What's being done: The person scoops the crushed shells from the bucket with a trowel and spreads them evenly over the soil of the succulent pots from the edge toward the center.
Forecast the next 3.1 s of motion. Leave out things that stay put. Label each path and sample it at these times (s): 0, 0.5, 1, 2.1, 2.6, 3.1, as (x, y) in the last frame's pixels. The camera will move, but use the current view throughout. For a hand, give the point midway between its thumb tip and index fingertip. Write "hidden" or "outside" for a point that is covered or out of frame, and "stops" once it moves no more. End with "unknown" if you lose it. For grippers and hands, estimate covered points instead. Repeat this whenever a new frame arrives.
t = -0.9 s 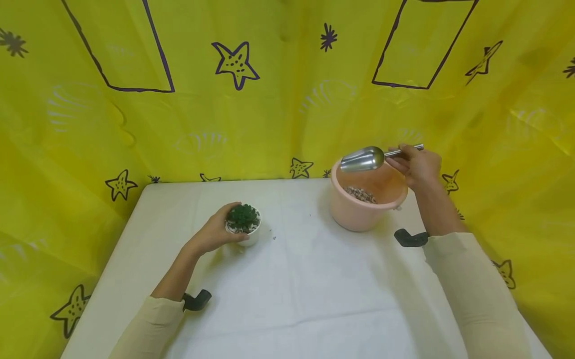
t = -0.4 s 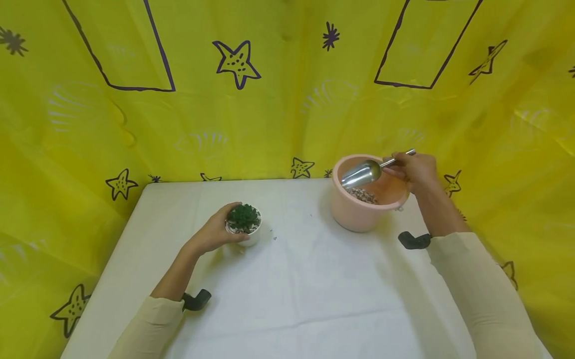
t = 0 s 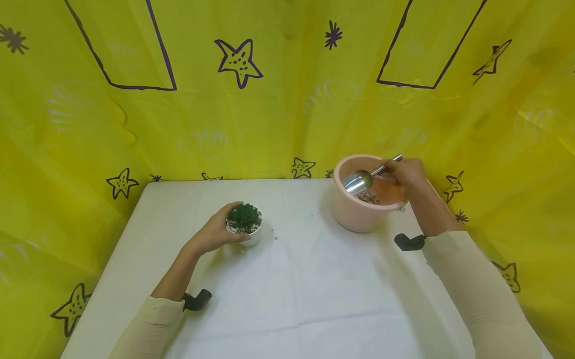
left hand: (250, 221) (249, 221) (250, 220) (250, 220) (250, 220) (243, 211)
right hand: (388, 164) (377, 170) (373, 171) (377, 172) (387, 170) (406, 170)

